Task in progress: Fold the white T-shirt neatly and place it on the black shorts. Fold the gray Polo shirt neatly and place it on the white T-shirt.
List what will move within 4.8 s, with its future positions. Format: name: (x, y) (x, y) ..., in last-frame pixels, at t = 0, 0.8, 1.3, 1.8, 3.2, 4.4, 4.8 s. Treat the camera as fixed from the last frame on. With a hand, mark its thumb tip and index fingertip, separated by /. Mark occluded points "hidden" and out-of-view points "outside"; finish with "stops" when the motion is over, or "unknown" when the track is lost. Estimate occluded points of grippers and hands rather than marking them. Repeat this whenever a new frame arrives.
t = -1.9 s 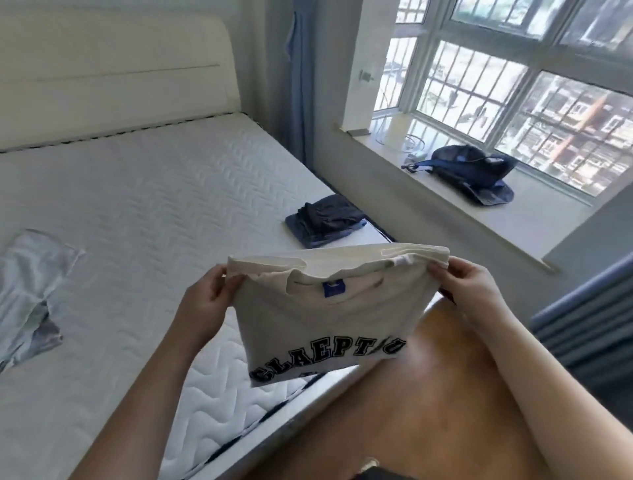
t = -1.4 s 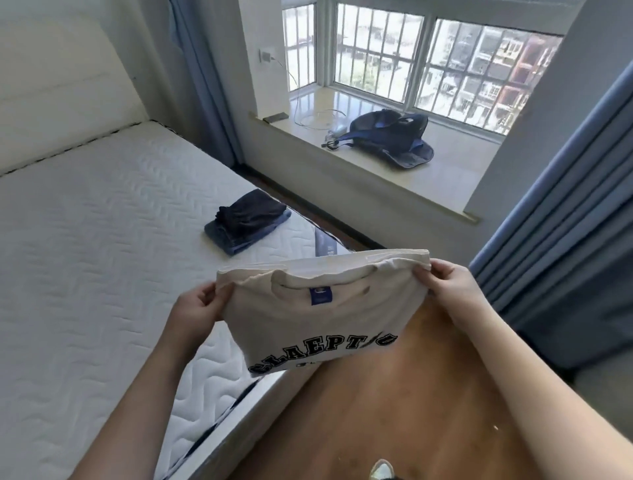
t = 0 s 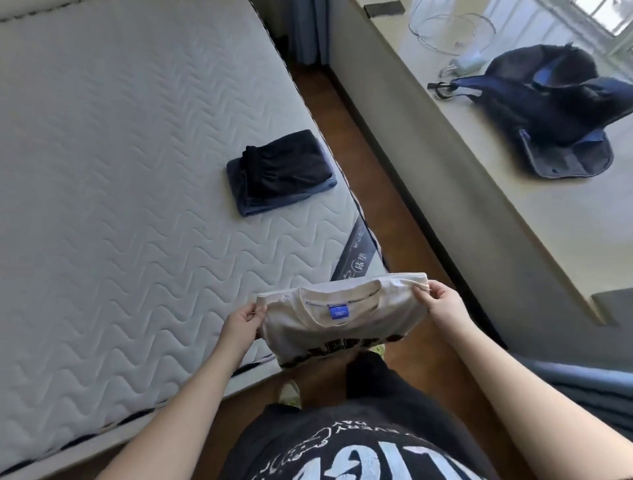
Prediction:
white T-shirt with black lettering: (339, 327) (317, 268) (309, 258) stops
left hand: (265, 306)/(270, 308) (254, 250)/(257, 257) (249, 232)/(249, 237) (274, 287)/(271, 291) (272, 328)/(268, 324) (317, 385)/(264, 348) outside
right hand: (413, 288)/(409, 291) (343, 216)/(343, 217) (332, 202)/(338, 207) (344, 234)/(352, 233) (360, 291)/(363, 286) (384, 312)/(366, 279) (285, 414)/(266, 367)

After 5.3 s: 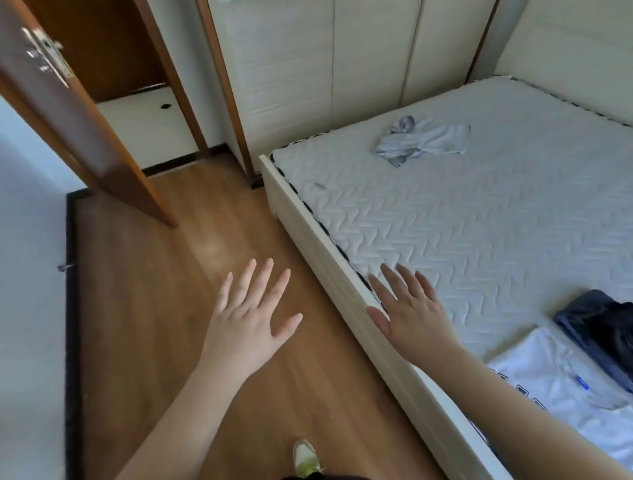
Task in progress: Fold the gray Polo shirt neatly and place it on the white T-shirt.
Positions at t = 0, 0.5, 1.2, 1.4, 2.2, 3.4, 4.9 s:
gray polo shirt with plaid collar: (423, 140) (423, 140) (423, 140) (423, 140) (423, 140) (423, 140) (390, 134)
left hand: (297, 316)/(282, 275) (243, 257)/(233, 233) (240, 159)/(232, 145) (230, 149)/(223, 135) (273, 96)/(281, 84) (374, 136)/(383, 130) (372, 121)/(369, 124)
right hand: (370, 304)/(378, 284) (300, 244)/(313, 231) (269, 155)/(277, 156) (256, 143)/(264, 143) (299, 108)/(310, 113) (388, 138)/(398, 135) (387, 136)/(384, 135)

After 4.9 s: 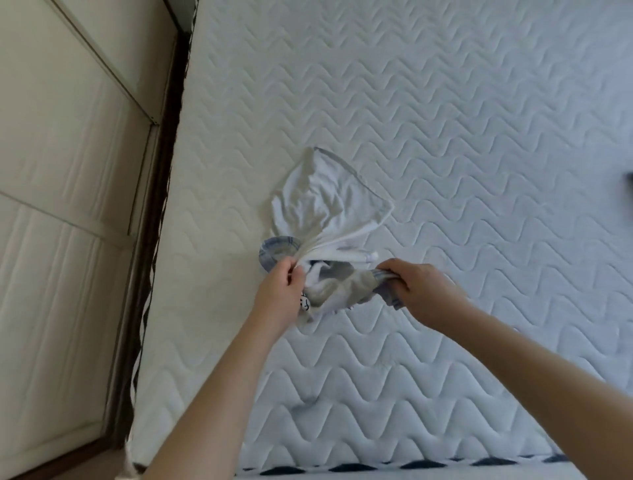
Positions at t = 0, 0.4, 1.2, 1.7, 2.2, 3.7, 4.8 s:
gray polo shirt with plaid collar: (326, 233) (355, 326) (383, 372) (460, 376) (410, 352) (384, 329) outside
left hand: (301, 266)/(303, 278) (306, 315)/(310, 316) (370, 299)/(337, 306) (384, 322)/(379, 319) (406, 346)/(399, 346) (320, 289)/(277, 283) outside
right hand: (392, 278)/(376, 277) (404, 398)/(375, 377) (496, 324)/(492, 357) (515, 293)/(493, 308) (461, 278)/(450, 290) (525, 328)/(518, 323) outside

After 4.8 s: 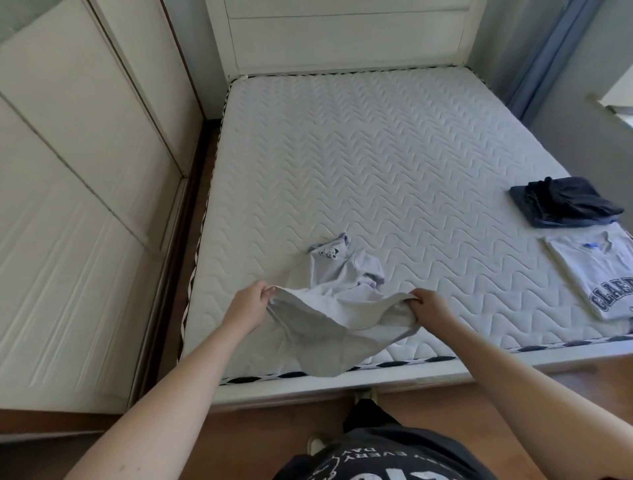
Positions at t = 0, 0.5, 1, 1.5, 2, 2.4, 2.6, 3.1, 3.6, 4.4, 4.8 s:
gray polo shirt with plaid collar: (339, 307) (335, 313) (339, 298) (338, 313) (352, 265) (353, 280) (353, 262) (372, 231) (368, 231) (382, 125) (386, 85)
left hand: (271, 289)/(265, 301) (276, 321)/(284, 320) (345, 331)/(340, 299) (323, 229)/(326, 228) (307, 137)/(316, 152) (279, 213)/(294, 198) (250, 198)/(258, 192) (228, 141)/(243, 138) (255, 126)/(265, 121) outside outside
right hand: (410, 300)/(405, 307) (396, 292)/(393, 307) (365, 279)/(358, 288) (405, 306)/(396, 297) (451, 299)/(446, 298) (469, 275)/(470, 275) (511, 264)/(505, 259) (571, 183)/(562, 185) (571, 162)/(556, 159) (573, 3)/outside (558, 5)/(548, 13)

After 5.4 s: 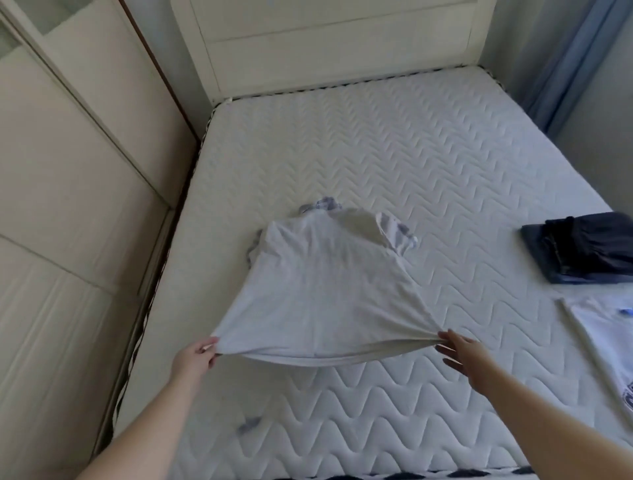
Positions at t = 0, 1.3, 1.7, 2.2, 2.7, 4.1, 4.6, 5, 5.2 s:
gray polo shirt with plaid collar: (328, 287) (322, 342) (322, 337) stops
left hand: (214, 353)/(215, 346) (210, 471)/(215, 462) (242, 477)/(249, 461) (243, 419)/(244, 403) (228, 343)/(230, 330) (220, 289)/(211, 287) (218, 298)/(218, 295) (207, 295)/(207, 306) (219, 303)/(212, 309)
right hand: (448, 334)/(437, 340) (434, 463)/(438, 459) (419, 457)/(425, 444) (366, 389)/(368, 370) (301, 323)/(301, 307) (269, 291)/(272, 273) (261, 299)/(269, 277) stops

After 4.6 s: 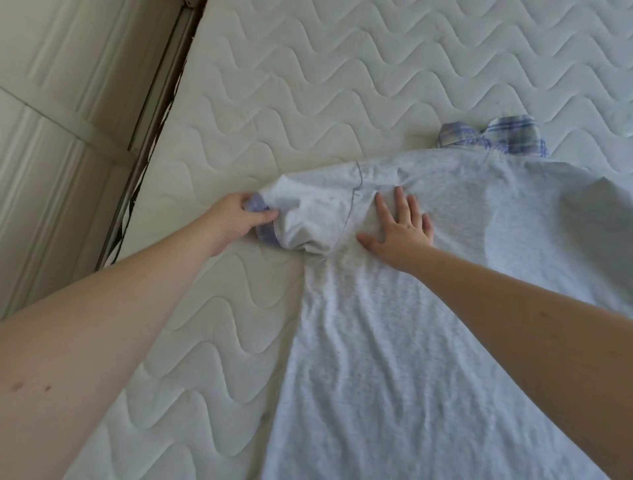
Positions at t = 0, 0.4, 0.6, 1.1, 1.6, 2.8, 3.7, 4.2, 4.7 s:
gray polo shirt with plaid collar: (465, 327) (466, 335) (465, 335) (461, 327) (450, 315) (443, 314) (441, 310) (459, 325) (483, 344)
left hand: (276, 214)/(275, 204) (252, 198)/(249, 221) (273, 221)/(259, 229) (272, 222)/(270, 212) (382, 169)/(374, 144) (420, 147)/(399, 157) (403, 150)/(370, 155) (307, 194)/(289, 183) (370, 157)/(372, 163)
right hand: (358, 235)/(378, 193) (358, 235)/(379, 193) (360, 226)/(379, 188) (387, 150)/(401, 133) (441, 141)/(455, 145) (548, 192)/(564, 180) (611, 195)/(626, 172) (421, 223)/(426, 190) (420, 194)/(401, 191)

